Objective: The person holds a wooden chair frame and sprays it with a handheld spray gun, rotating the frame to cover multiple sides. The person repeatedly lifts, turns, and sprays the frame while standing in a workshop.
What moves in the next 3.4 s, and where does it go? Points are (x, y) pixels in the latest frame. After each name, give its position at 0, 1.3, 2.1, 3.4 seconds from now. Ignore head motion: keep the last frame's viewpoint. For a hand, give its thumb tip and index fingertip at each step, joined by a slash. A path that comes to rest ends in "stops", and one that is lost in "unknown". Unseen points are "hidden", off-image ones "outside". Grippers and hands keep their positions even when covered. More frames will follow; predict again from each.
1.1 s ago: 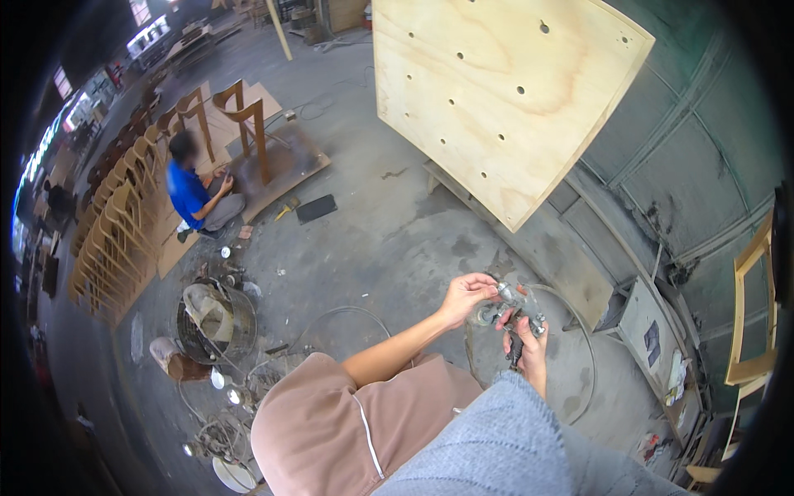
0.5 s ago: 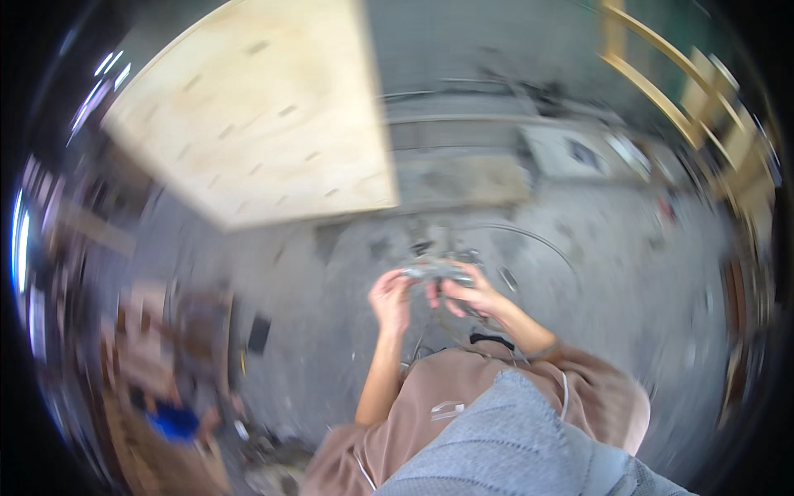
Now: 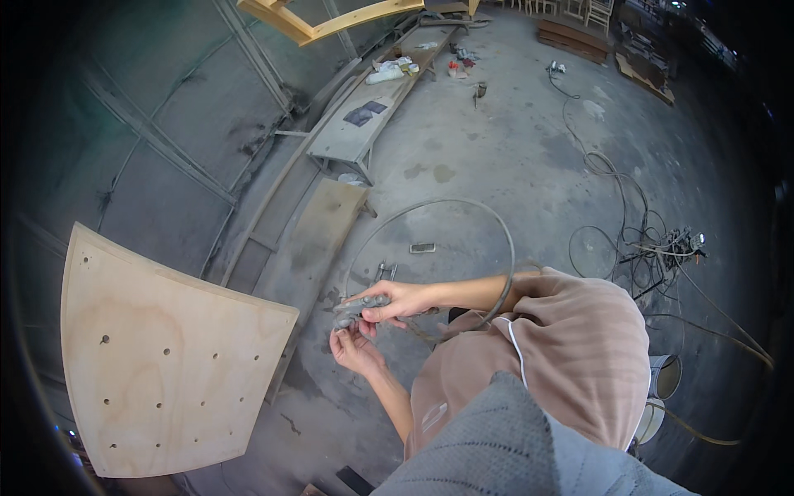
metal spray gun with hose: (359, 309) (364, 274) (354, 268) hidden
right hand: (361, 317)/(339, 308) (361, 240)/(346, 271) (352, 237)/(335, 270) (207, 254)/(210, 241)

